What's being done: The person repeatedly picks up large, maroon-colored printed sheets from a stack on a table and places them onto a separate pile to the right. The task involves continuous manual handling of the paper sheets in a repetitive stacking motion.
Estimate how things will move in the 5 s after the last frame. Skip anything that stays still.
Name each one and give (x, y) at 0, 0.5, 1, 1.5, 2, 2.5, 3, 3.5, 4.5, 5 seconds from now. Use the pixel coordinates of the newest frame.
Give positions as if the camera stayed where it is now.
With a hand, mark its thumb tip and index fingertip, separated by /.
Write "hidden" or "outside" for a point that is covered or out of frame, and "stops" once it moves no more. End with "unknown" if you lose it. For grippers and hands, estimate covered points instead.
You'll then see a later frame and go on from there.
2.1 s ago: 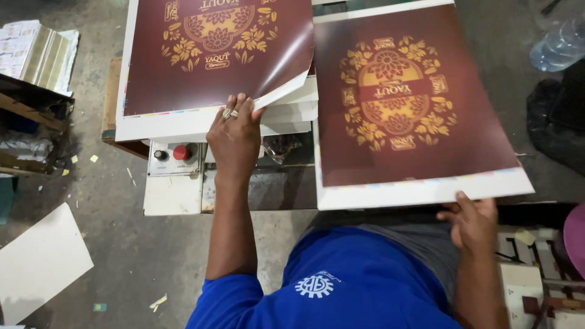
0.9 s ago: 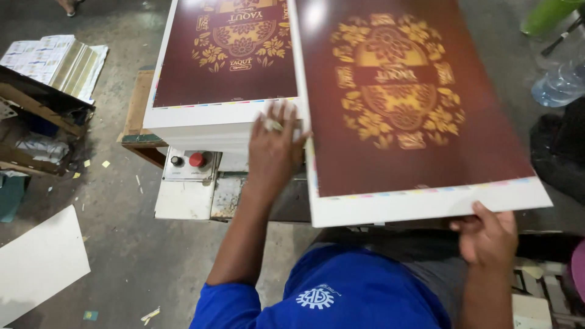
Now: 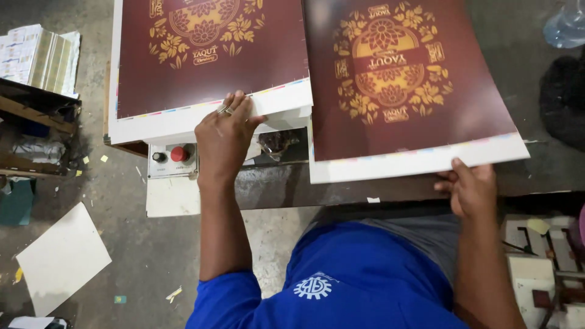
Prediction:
maroon printed sheet: (389, 64) (405, 19) hidden hidden hidden hidden hidden hidden hidden hidden
maroon printed sheet: (203, 14) (253, 20) (384, 54) (422, 93) (386, 68) outside outside hidden hidden hidden
maroon printed sheet: hidden (133, 50) (133, 50) (207, 15) (201, 17) (196, 10) (305, 51) (401, 70) (370, 10) (370, 10)
maroon printed sheet: hidden hidden hidden hidden hidden hidden (171, 24) (200, 14) outside (346, 41)
left hand: (258, 112)/(247, 98) (325, 143)/(316, 123) (287, 138)/(276, 109) (250, 100)/(244, 91) (255, 115)/(247, 104) (257, 103)/(250, 86) (365, 190)/(347, 145) (255, 103)/(239, 76) (281, 127)/(276, 104) (291, 133)/(272, 103)
right hand: (457, 160)/(462, 148) (405, 167)/(406, 147) (477, 173)/(486, 159) (498, 198)/(506, 187) (456, 154)/(457, 146) (404, 237)/(374, 205) (408, 171)/(407, 159) (484, 189)/(488, 183) (412, 166)/(408, 149) (464, 161)/(467, 152)

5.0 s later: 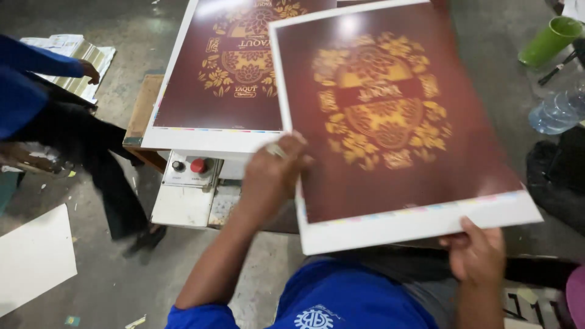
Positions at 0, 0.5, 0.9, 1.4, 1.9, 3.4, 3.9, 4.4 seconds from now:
maroon printed sheet: (379, 96) (421, 146) (406, 123) (408, 83) (408, 83) hidden hidden hidden
maroon printed sheet: (247, 48) (260, 47) (260, 38) (267, 45) (351, 87) (411, 86) stops
maroon printed sheet: hidden hidden hidden hidden (223, 39) (281, 53) (355, 86) (418, 133)
maroon printed sheet: hidden hidden hidden hidden hidden (183, 54) (183, 54) (258, 29)
left hand: (313, 166)/(301, 136) (261, 127)/(263, 115) (268, 134)/(270, 110) (262, 140)/(269, 123) (343, 188)/(338, 151) (290, 155)/(290, 147) (334, 178)/(333, 150) (283, 131)/(272, 109)
right hand: (464, 218)/(466, 210) (490, 267)/(497, 255) (459, 234)/(465, 223) (438, 203)/(445, 189) (433, 197)/(437, 181) (443, 205)/(451, 193) (426, 208)/(429, 193) (497, 261)/(505, 251)

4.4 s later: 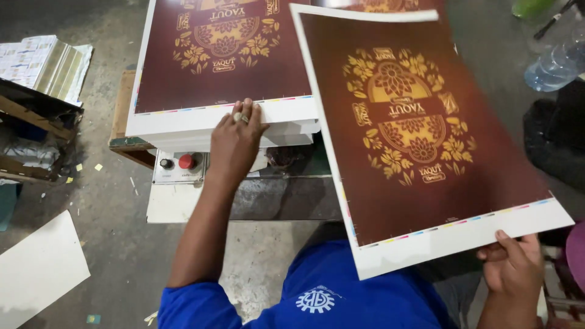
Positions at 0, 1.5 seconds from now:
maroon printed sheet: (407, 111) (419, 32)
maroon printed sheet: (225, 23) (300, 62)
left hand: (269, 125)/(255, 104) (362, 188)/(360, 165)
right hand: (499, 231)/(507, 221) (394, 178)/(386, 164)

